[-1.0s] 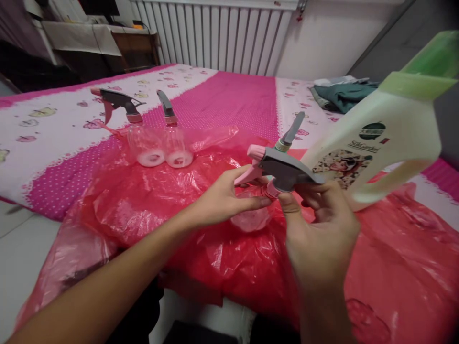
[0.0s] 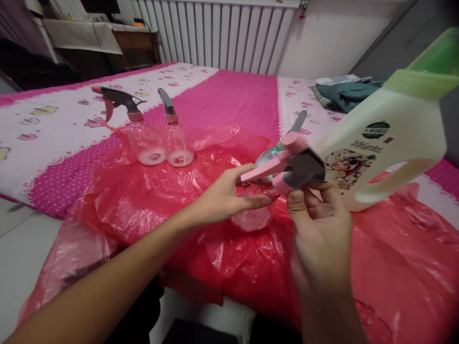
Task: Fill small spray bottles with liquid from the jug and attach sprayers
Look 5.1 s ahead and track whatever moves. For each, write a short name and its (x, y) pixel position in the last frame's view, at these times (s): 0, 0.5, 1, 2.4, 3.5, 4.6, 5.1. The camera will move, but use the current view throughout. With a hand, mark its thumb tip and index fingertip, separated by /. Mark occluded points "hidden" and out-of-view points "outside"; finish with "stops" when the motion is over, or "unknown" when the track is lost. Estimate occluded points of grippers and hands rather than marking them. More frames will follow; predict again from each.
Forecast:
pink and grey trigger sprayer head: (296, 165) (297, 165) (292, 166) (297, 166) (287, 169) stops

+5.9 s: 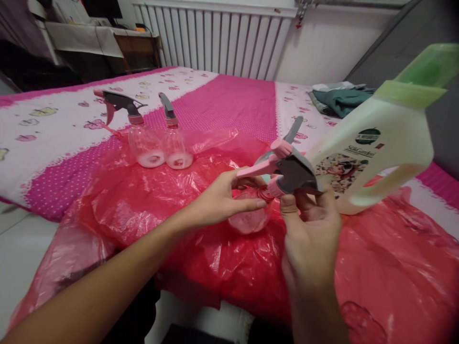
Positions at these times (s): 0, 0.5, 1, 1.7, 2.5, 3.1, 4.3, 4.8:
pink and grey trigger sprayer head: (288, 170) (283, 172) (290, 169) (294, 173) (294, 171) (298, 171) (307, 168) (296, 163)
right hand: (279, 186)/(290, 182) (275, 190)/(288, 186) (277, 192)/(277, 184) (269, 194)/(277, 187) (279, 191)/(273, 190) (284, 191)/(277, 187) (289, 188)/(283, 182) (285, 185)/(276, 180)

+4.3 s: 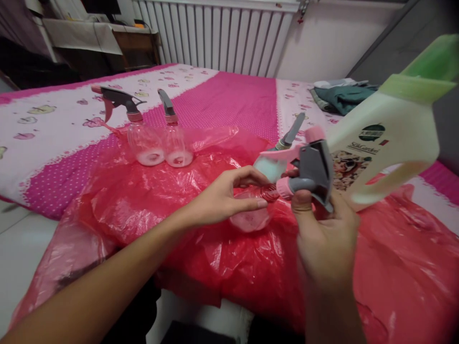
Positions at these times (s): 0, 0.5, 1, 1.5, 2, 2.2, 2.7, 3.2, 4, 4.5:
pink and grey trigger sprayer head: (310, 165) (299, 160) (302, 160) (295, 163) (298, 164) (297, 163) (297, 164) (301, 165) (306, 166) (301, 165)

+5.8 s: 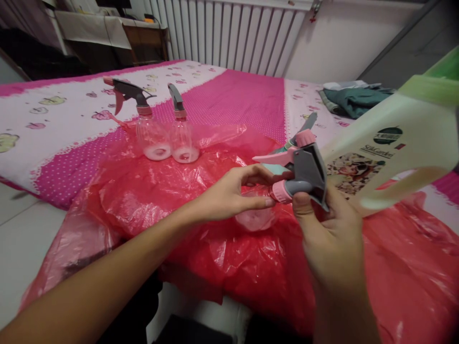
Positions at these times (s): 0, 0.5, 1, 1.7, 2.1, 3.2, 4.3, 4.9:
pink and grey trigger sprayer head: (304, 167) (314, 164) (315, 163) (321, 162) (301, 167) (320, 164) stops
right hand: (292, 185)/(286, 176) (298, 183)/(291, 178) (300, 184)/(293, 178) (306, 184)/(296, 182) (296, 189)/(287, 186) (308, 185)/(297, 181) (307, 184)/(297, 182) (308, 184)/(297, 178)

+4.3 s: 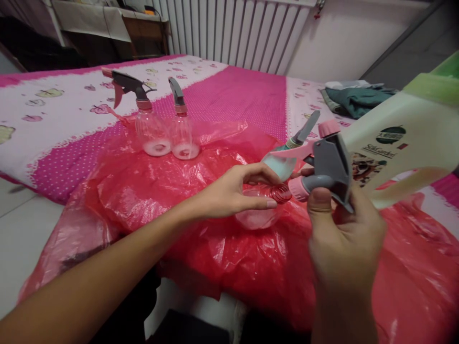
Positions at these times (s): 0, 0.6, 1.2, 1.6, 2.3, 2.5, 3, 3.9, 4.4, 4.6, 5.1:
pink and grey trigger sprayer head: (326, 161) (323, 160) (319, 161) (317, 161) (319, 160) (323, 161) (318, 162) (327, 160) (318, 162) (320, 160) (313, 161)
right hand: (309, 182)/(298, 180) (310, 181)/(298, 176) (305, 182)/(296, 177) (305, 182)/(294, 179) (305, 183)/(295, 181) (307, 184)/(297, 180) (304, 184)/(295, 180) (308, 183)/(300, 178) (302, 184)/(297, 181) stops

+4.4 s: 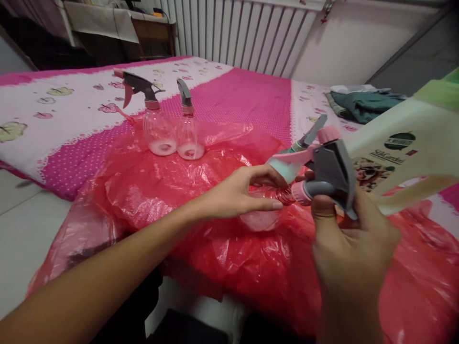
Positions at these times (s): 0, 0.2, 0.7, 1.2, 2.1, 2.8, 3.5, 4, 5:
pink and grey trigger sprayer head: (328, 165) (329, 163) (323, 165) (332, 164) (315, 167) (314, 166) (322, 163) (310, 158) (316, 158)
right hand: (311, 187)/(304, 184) (313, 189)/(304, 181) (309, 188)/(302, 184) (312, 189)/(303, 182) (300, 187)/(296, 185) (299, 189)/(293, 185) (306, 184)/(299, 176) (302, 181)/(291, 173) (301, 182)/(291, 175)

